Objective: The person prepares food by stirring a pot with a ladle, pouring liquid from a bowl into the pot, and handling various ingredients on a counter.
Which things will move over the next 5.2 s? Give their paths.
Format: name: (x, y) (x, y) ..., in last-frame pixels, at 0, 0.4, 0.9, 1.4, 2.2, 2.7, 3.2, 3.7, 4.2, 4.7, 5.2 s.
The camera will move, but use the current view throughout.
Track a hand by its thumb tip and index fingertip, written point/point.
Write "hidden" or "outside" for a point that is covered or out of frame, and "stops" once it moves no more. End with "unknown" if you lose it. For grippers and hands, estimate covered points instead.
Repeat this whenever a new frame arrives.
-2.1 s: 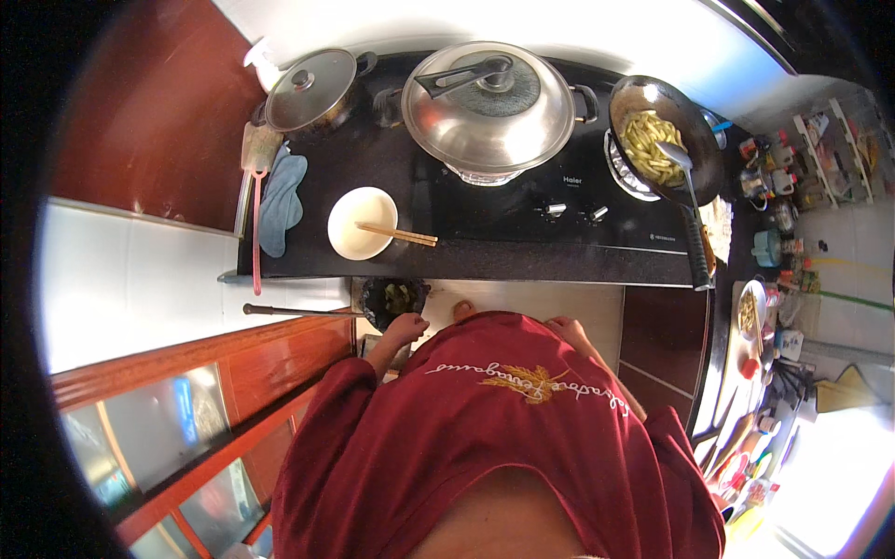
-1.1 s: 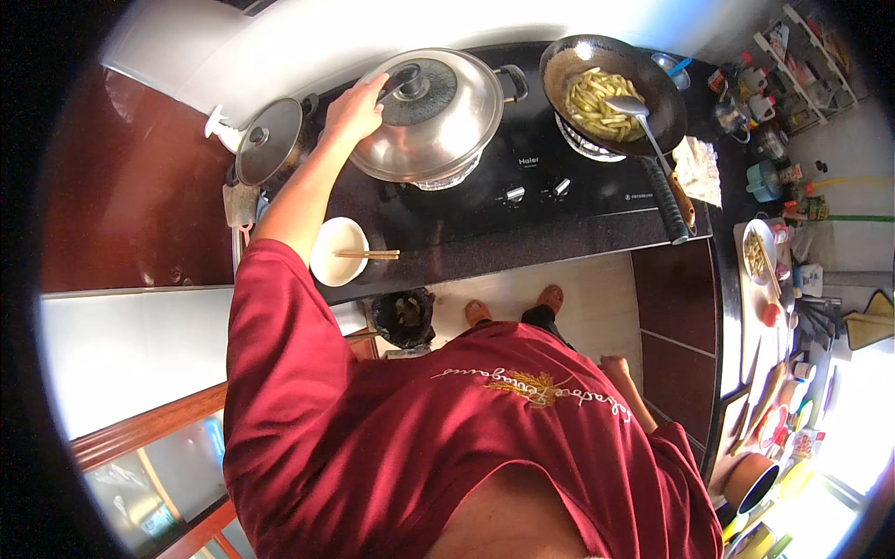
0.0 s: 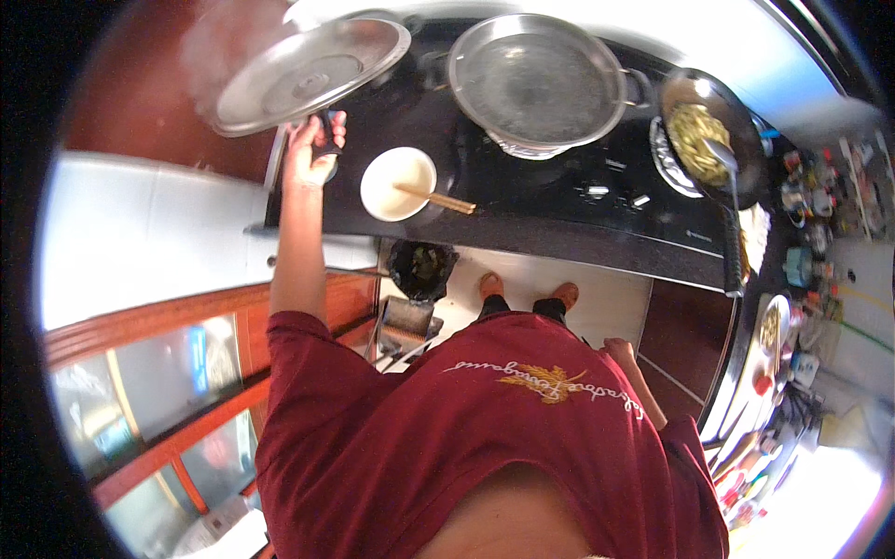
steel pot lid with glass center and black handle: (313, 74) (307, 166) (318, 157) stops
white bowl: (399, 184) (399, 184) (399, 184) (394, 180) (399, 182) (407, 201) (422, 184) (478, 163) (532, 131) (494, 130) (460, 143)
pair of wooden chopsticks: (435, 198) (435, 198) (435, 198) (433, 179) (445, 163) (469, 194) (503, 189) (563, 166) (597, 115) (573, 100) (566, 120)
left hand: (313, 117)/(326, 110) (312, 203)/(318, 205) (297, 197)/(303, 191) (394, 219)/(392, 203) (399, 221)/(400, 198) (403, 246)/(408, 219) (408, 230)/(415, 204) (445, 216)/(450, 187) (486, 184)/(484, 156) (450, 194)/(446, 169) (417, 218)/(416, 193)
right hand: (601, 340)/(600, 342) (580, 315)/(580, 319) (468, 231)/(470, 223) (445, 177)/(445, 173) (463, 161)/(461, 160) (486, 183)/(483, 181) (533, 174)/(527, 172) (604, 144)/(591, 145) (686, 110)/(662, 110) (584, 120)/(581, 110) (586, 138)/(580, 130)

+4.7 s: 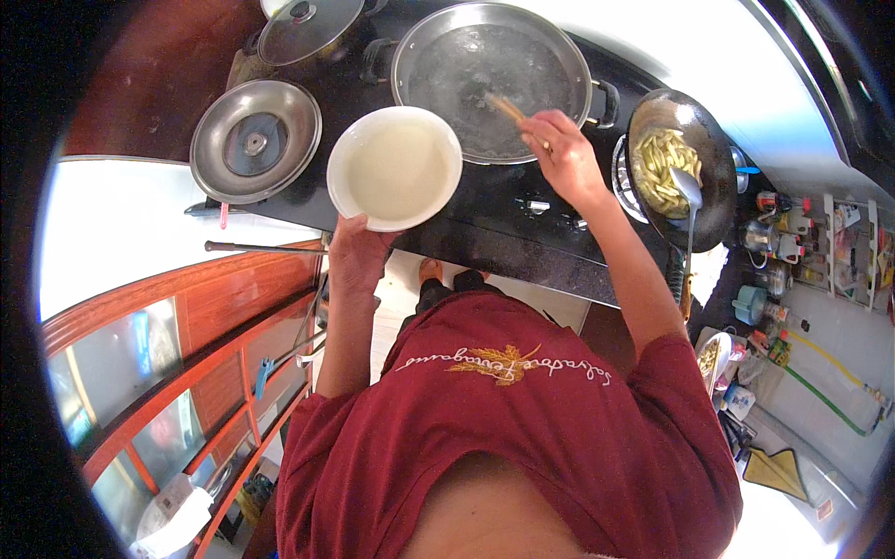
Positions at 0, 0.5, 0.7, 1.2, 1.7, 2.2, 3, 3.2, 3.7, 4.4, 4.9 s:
white bowl: (394, 168) (357, 183) (355, 183) (348, 186) (376, 190) (371, 221) (342, 213) (346, 214) (337, 214) (341, 210) (354, 212)
pair of wooden chopsticks: (517, 116) (505, 138) (547, 116) (557, 136) (575, 129) (526, 131) (549, 122) (549, 134) (510, 121) (505, 126) (562, 101)
left hand: (363, 215)/(368, 179) (329, 237)/(336, 202) (328, 237)/(334, 201) (317, 241)/(324, 203) (333, 224)/(354, 197) (327, 242)/(346, 212) (306, 244)/(322, 211) (306, 239)/(327, 207) (300, 242)/(316, 210) (303, 236)/(321, 215) (311, 236)/(333, 207)
right hand: (527, 139)/(525, 127) (525, 160)/(519, 151) (573, 118)/(568, 116) (592, 133)/(582, 132) (637, 177)/(626, 166) (574, 131)/(565, 140) (560, 145)/(562, 140) (564, 163)/(568, 157) (534, 154)/(531, 136) (514, 158)/(519, 155) (607, 151)/(594, 155)

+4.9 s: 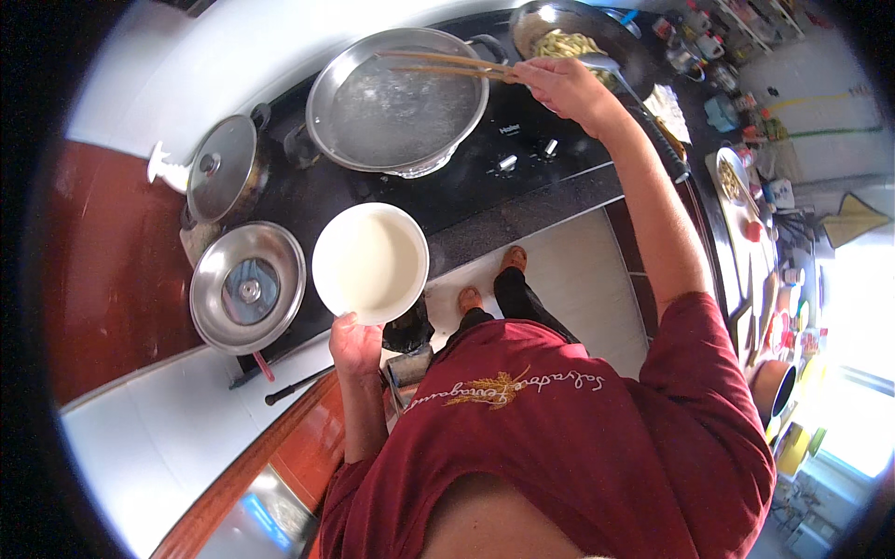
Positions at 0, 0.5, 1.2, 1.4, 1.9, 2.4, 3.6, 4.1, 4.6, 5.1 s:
white bowl: (371, 264) (403, 247) (619, 270) (678, 278) (721, 267) (730, 232) (706, 289) (530, 325) (349, 269) (314, 120)
pair of wooden chopsticks: (456, 66) (398, 50) (757, 296) (755, 288) (747, 265) (749, 269) hidden hidden hidden hidden
long steel ladle: hidden hidden (771, 232) (771, 232) (771, 232) (771, 232) (769, 191) (658, 102) (517, 78) (521, 98)
left hand: (350, 316)/(351, 282) (374, 292)/(383, 257) (605, 306)/(606, 285) (668, 308)/(665, 290) (713, 276)/(712, 266) (730, 237)/(720, 225) (685, 317)/(682, 289) (504, 392)/(488, 342) (332, 343)/(315, 292) (278, 151)/(286, 144)
right hand: (516, 68)/(510, 81) (458, 94)/(450, 100) (750, 324)/(744, 323) (749, 314)/(747, 309) (745, 290)/(751, 283) (762, 284)/(767, 279) (774, 241)/(761, 243) (719, 204)/(698, 186) (617, 87)/(597, 65) (610, 107)/(593, 84)

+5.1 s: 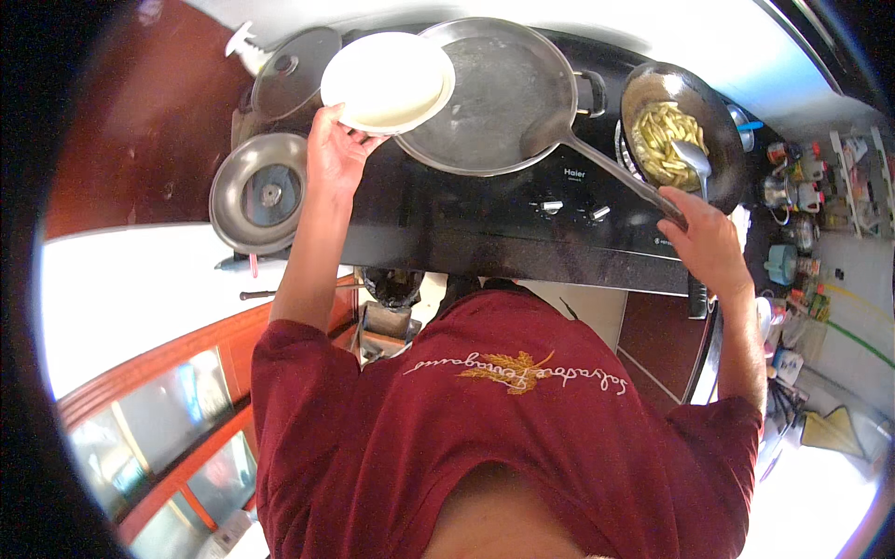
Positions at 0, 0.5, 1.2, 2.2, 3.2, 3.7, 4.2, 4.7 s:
white bowl: (387, 84) (446, 52) (388, 49) (391, 54) (406, 45) (426, 37) (437, 32) (438, 35)
long steel ladle: (598, 158) (591, 182) (590, 173) (564, 122) (541, 117) (573, 152) (528, 161) (532, 102)
left hand: (338, 103)/(354, 93) (393, 45)/(408, 55) (339, 36)/(347, 46) (369, 29)/(360, 29) (402, 28)/outside (427, 35)/outside (436, 37)/outside (433, 39)/outside
right hand: (668, 224)/(668, 191) (652, 250)/(656, 215) (661, 242)/(662, 205) (623, 174)/(623, 150) (605, 160)/(599, 136) (641, 198)/(638, 173) (591, 210)/(591, 187) (577, 152)/(582, 133)

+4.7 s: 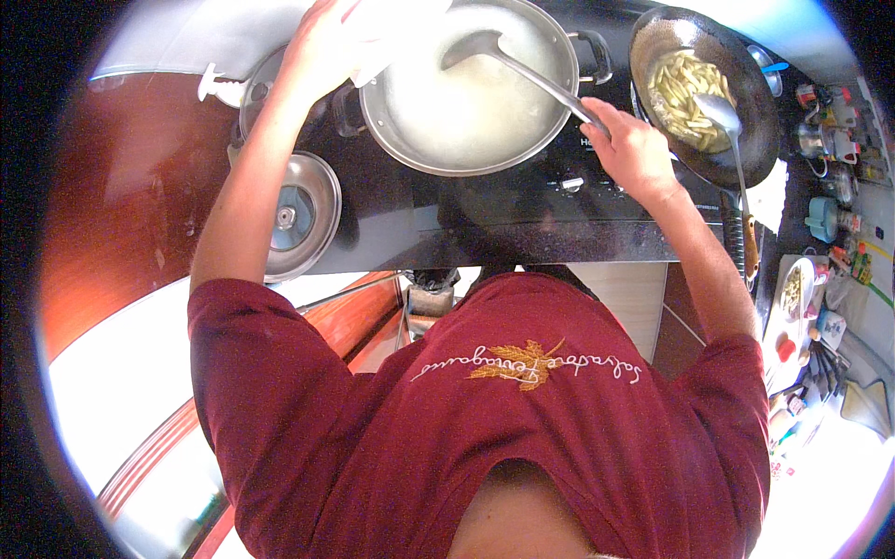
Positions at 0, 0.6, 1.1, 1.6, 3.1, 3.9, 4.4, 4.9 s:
long steel ladle: (529, 73) (576, 101) (572, 157) (542, 97) (599, 131) (536, 73) (573, 111) (554, 159)
left hand: (389, 40)/outside (397, 51)/outside (400, 55)/outside (389, 56)/outside (375, 56)/(371, 2) (368, 60)/(365, 5) (373, 43)/(369, 6) (359, 38)/(354, 3)
right hand: (587, 128)/(589, 105) (640, 168)/(640, 141) (649, 224)/(648, 193) (602, 160)/(604, 136) (673, 184)/(668, 156) (595, 128)/(593, 102) (629, 183)/(632, 157) (623, 232)/(624, 205)

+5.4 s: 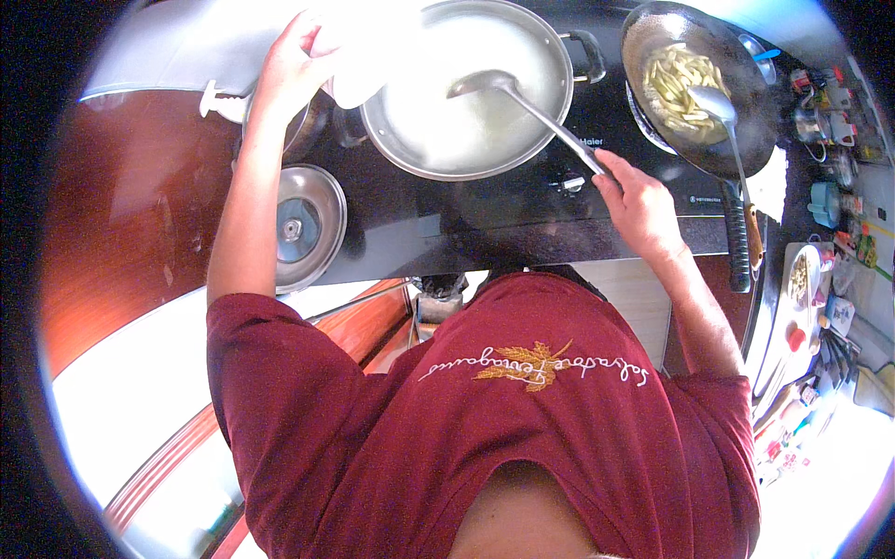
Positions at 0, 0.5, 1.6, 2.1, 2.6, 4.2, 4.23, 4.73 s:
long steel ladle: (536, 113) (510, 74) (585, 137) (531, 95) (543, 76) (548, 88) (549, 83) (499, 80)
left hand: (337, 49)/(320, 13) (321, 54)/(304, 18) (344, 48)/(335, 22) (345, 56)/(329, 25) (347, 61)/(333, 25) (352, 72)/(319, 23) (352, 73)/(318, 23) (347, 80)/(307, 27)
right hand: (601, 179)/(602, 155) (562, 124)/(566, 108) (664, 184)/(659, 158) (594, 150)/(593, 123) (601, 130)/(603, 108) (607, 147)/(613, 132) (606, 144)/(612, 130) (558, 127)/(564, 113)

